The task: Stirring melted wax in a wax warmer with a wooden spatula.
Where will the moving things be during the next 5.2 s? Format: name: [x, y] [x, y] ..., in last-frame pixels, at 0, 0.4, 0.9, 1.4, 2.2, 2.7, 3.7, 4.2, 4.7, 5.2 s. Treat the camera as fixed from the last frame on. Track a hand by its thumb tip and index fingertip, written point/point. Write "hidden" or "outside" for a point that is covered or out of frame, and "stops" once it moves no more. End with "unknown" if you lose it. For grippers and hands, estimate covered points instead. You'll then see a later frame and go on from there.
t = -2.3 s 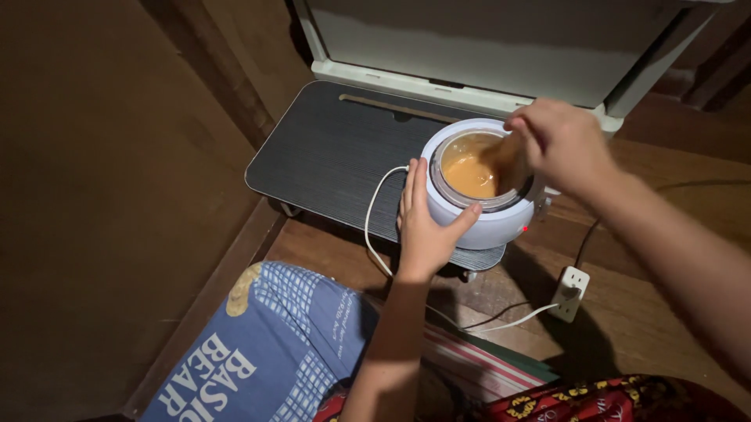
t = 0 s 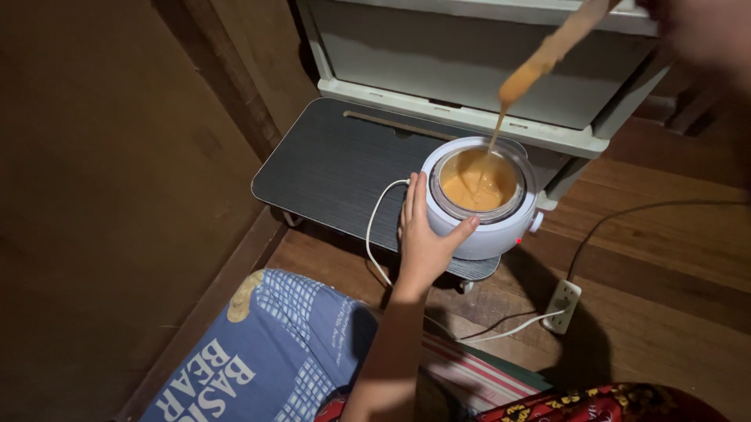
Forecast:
wooden spatula: [559, 45] [507, 155] [503, 193] [528, 149] [556, 103] [549, 111] [456, 195] [509, 177] [500, 161] [489, 153]
right hand: outside/[645, 8] [548, 137]/[535, 137] [532, 166]/[517, 172] [593, 123]/[569, 134] [637, 71]/[615, 80] [631, 74]/[605, 86] [465, 210]/[457, 196] [513, 132]/[514, 154] [549, 125]/[531, 137] [501, 127]/[498, 129]

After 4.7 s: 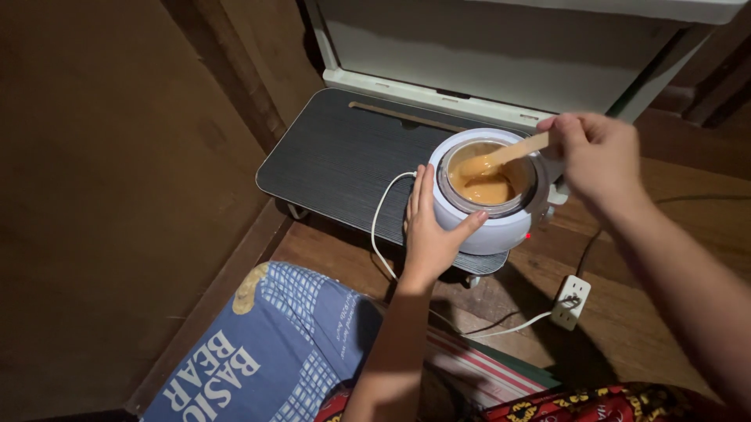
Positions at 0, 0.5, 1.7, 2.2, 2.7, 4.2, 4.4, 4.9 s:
wooden spatula: [508, 154] [498, 145] [507, 154] [511, 183] [523, 158] [520, 164] [515, 185] [512, 173]
right hand: [560, 116]/[541, 129] [510, 118]/[507, 121] [534, 119]/[524, 126] [534, 141]/[526, 159] [593, 149]/[567, 152] [562, 156]/[548, 156] [547, 166]/[535, 170] [567, 157]/[550, 170]

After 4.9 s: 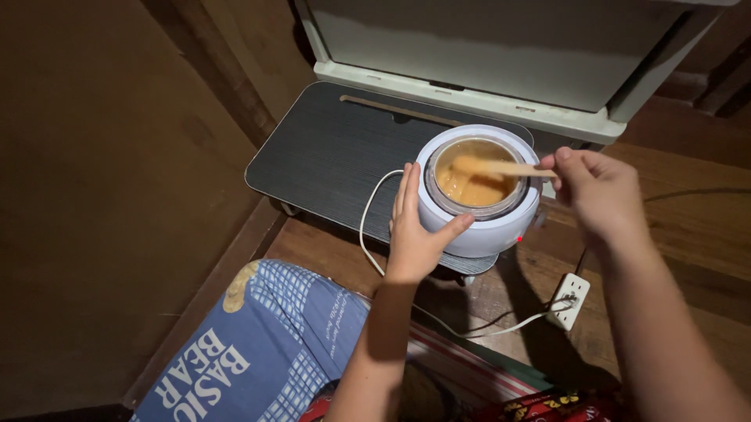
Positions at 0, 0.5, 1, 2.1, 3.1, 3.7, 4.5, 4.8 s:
wooden spatula: [506, 169] [538, 120] [533, 119] [532, 119] [534, 126] [491, 188] [484, 190] [509, 183]
right hand: [563, 152]/[545, 166] [603, 133]/[595, 131] [591, 140]/[594, 128] [591, 140]/[592, 129] [591, 141]/[593, 130] [515, 173]/[506, 165] [502, 178]/[505, 178] [531, 164]/[533, 163]

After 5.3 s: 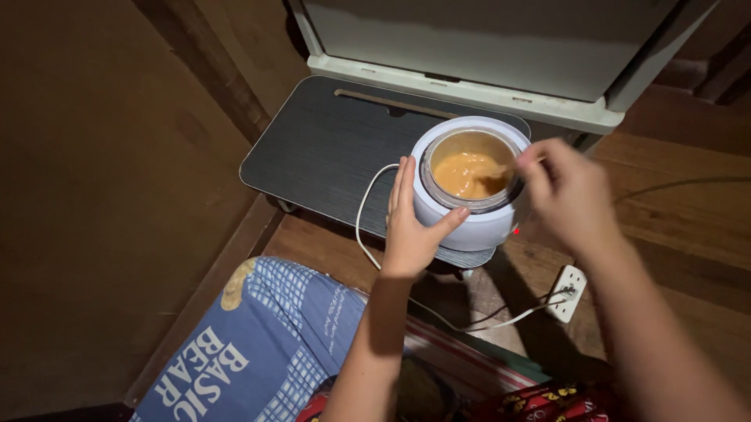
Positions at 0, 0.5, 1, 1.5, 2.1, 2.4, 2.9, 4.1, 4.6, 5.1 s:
wooden spatula: [500, 171] [482, 176] [465, 161] [481, 154] [501, 154] [494, 145] [490, 158] [485, 168] [486, 149] [470, 130]
right hand: [520, 161]/[524, 158] [486, 159]/[501, 151] [487, 134]/[474, 140] [496, 135]/[482, 126] [497, 121]/[496, 121] [518, 110]/[508, 119] [513, 108]/[506, 119] [485, 140]/[479, 139] [501, 141]/[496, 134] [475, 95]/[474, 87]

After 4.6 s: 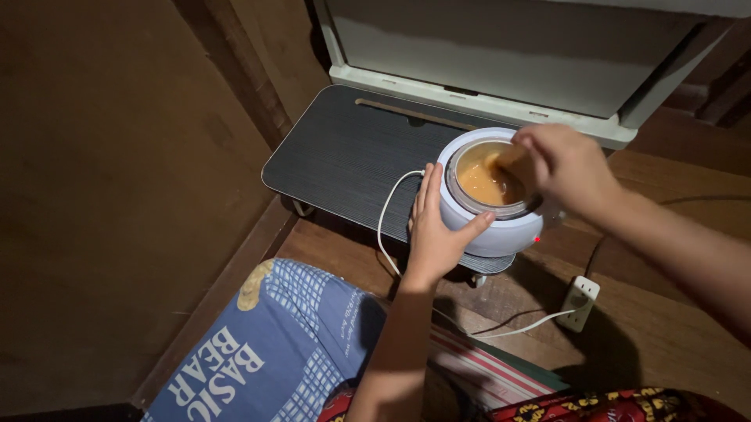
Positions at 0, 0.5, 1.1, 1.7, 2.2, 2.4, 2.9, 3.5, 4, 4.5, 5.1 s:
wooden spatula: [510, 156] [494, 138] [471, 146] [479, 155] [506, 142] [504, 141] [488, 138] [471, 148] [464, 159] [526, 159] [509, 145]
right hand: [526, 149]/[520, 142] [500, 104]/[500, 97] [474, 117]/[474, 110] [494, 116]/[488, 112] [513, 108]/[523, 110] [511, 109]/[516, 110] [490, 110]/[493, 108] [473, 124]/[472, 122] [464, 150]/[460, 150] [547, 120]/[540, 122] [516, 115]/[518, 113]

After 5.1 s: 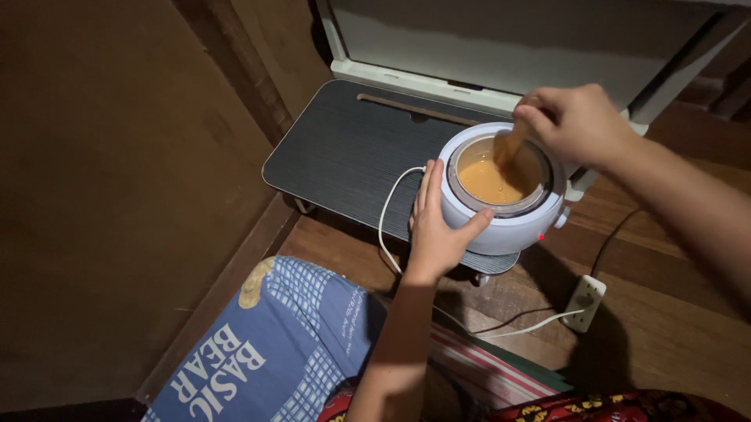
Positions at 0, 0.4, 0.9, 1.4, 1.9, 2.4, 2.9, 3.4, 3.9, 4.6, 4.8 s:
wooden spatula: [512, 142] [494, 139] [474, 146] [465, 160] [500, 189] [525, 180] [528, 181] [533, 181] [542, 172] [497, 138] [489, 141]
right hand: [519, 111]/[521, 109] [497, 110]/[502, 108] [474, 118]/[476, 114] [472, 148]/[467, 148] [517, 177]/[509, 178] [546, 151]/[523, 165] [541, 130]/[525, 165] [569, 117]/[547, 149] [560, 110]/[563, 119] [501, 96]/[501, 99] [499, 101]/[497, 102]

